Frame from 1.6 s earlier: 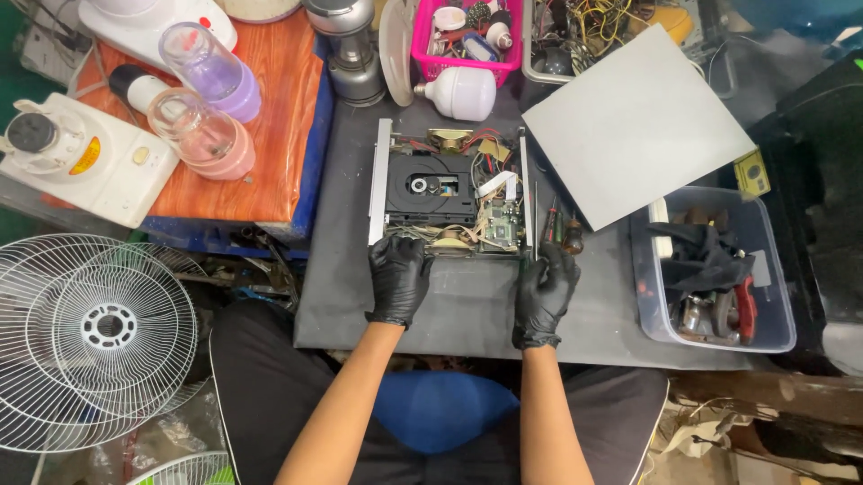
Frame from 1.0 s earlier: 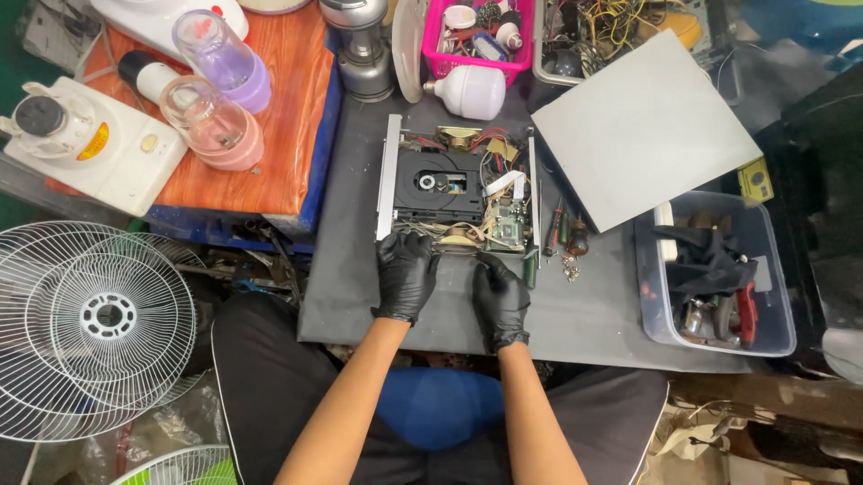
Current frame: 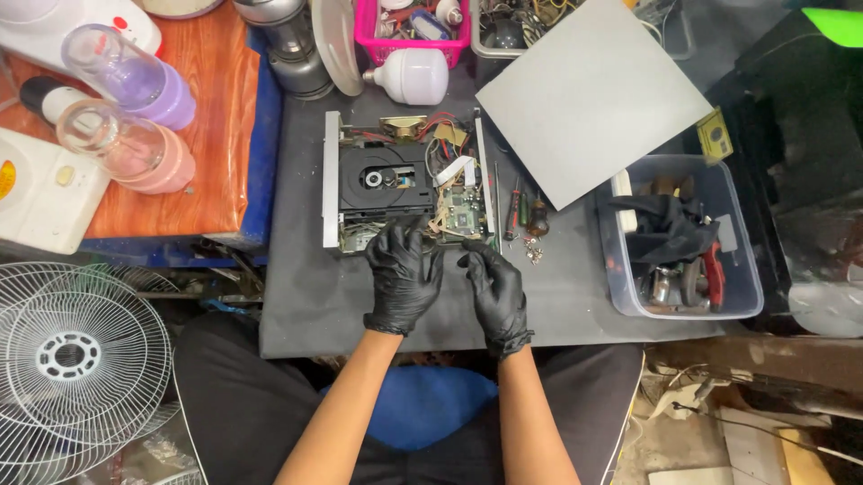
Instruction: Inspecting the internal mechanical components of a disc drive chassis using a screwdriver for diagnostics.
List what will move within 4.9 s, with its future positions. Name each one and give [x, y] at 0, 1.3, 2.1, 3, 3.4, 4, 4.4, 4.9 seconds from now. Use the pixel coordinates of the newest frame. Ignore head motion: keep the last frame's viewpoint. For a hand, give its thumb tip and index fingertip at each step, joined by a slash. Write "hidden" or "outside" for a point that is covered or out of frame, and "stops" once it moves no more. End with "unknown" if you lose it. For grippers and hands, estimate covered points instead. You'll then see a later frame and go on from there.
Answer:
small oval speaker: [429, 240] [407, 245] stops
left hand: [441, 253]/[427, 216] [519, 277]/[519, 262] [522, 286]/[520, 249] [517, 285]/[517, 252] [518, 285]/[517, 252] [527, 266]/[520, 253] [513, 284]/[513, 258] [451, 260]/[446, 258]
right hand: [475, 258]/[463, 246] [539, 262]/[543, 252] [534, 245]/[537, 234] [532, 237]/[535, 230] [534, 232]/[536, 221] [529, 231]/[535, 228] [535, 235]/[539, 231] [502, 246]/[507, 247]

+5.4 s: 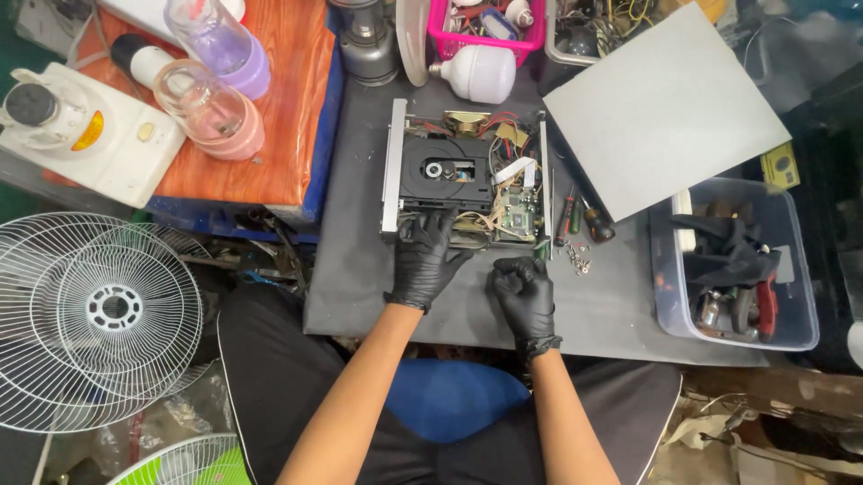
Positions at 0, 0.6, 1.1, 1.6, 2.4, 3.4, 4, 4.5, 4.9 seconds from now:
left hand: [468, 257]/[456, 211] [473, 252]/[455, 203] [472, 251]/[450, 226] [471, 250]/[462, 215] [453, 232]/[454, 210] [472, 251]/[470, 220] stops
right hand: [497, 275]/[498, 268] [489, 278]/[489, 272] [490, 276]/[491, 273] [491, 273]/[491, 256] [492, 278]/[491, 256] [495, 268]/[492, 256] [492, 263]/[493, 258] [489, 254]/[492, 253] [486, 255]/[482, 254]

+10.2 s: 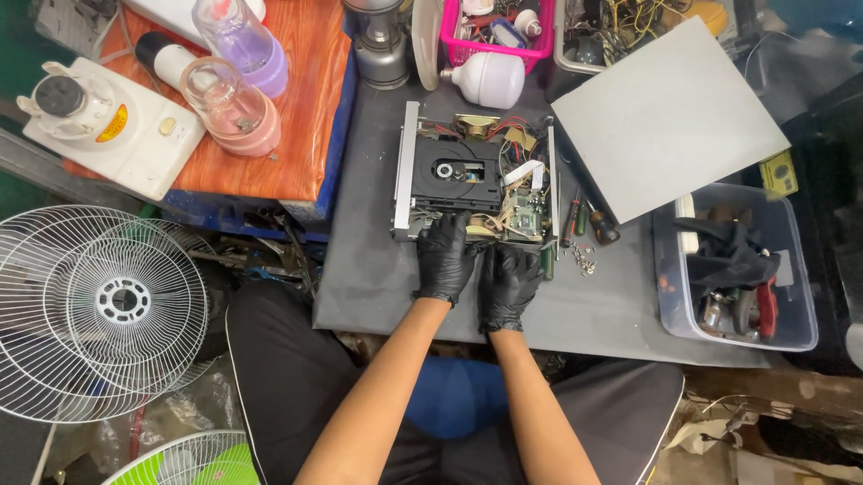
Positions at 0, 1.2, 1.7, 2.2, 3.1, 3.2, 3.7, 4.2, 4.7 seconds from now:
long green-handled screwdriver: [549, 255] [549, 255] [549, 255] [551, 252] [547, 265] [523, 280] [506, 290] [506, 289] [500, 291]
right hand: [492, 251]/[499, 254] [493, 249]/[498, 252] [489, 247]/[495, 252] [550, 252]/[560, 256] [559, 284]/[550, 265] [537, 302]/[526, 290] [509, 303]/[507, 307] [509, 298]/[507, 302] [505, 294]/[499, 299]

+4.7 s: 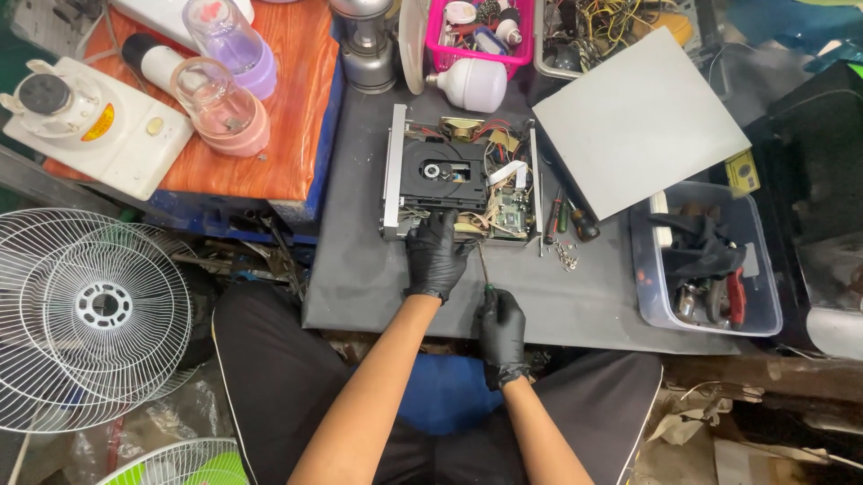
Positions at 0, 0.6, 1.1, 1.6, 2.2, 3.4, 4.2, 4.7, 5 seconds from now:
right hand: [492, 289]/[486, 294] [484, 294]/[492, 285] [483, 290]/[489, 288] [480, 291]/[483, 286] [480, 290]/[482, 283] [478, 288]/[493, 277] [479, 288]/[482, 287] [480, 287]/[481, 286] [481, 290]/[490, 284]

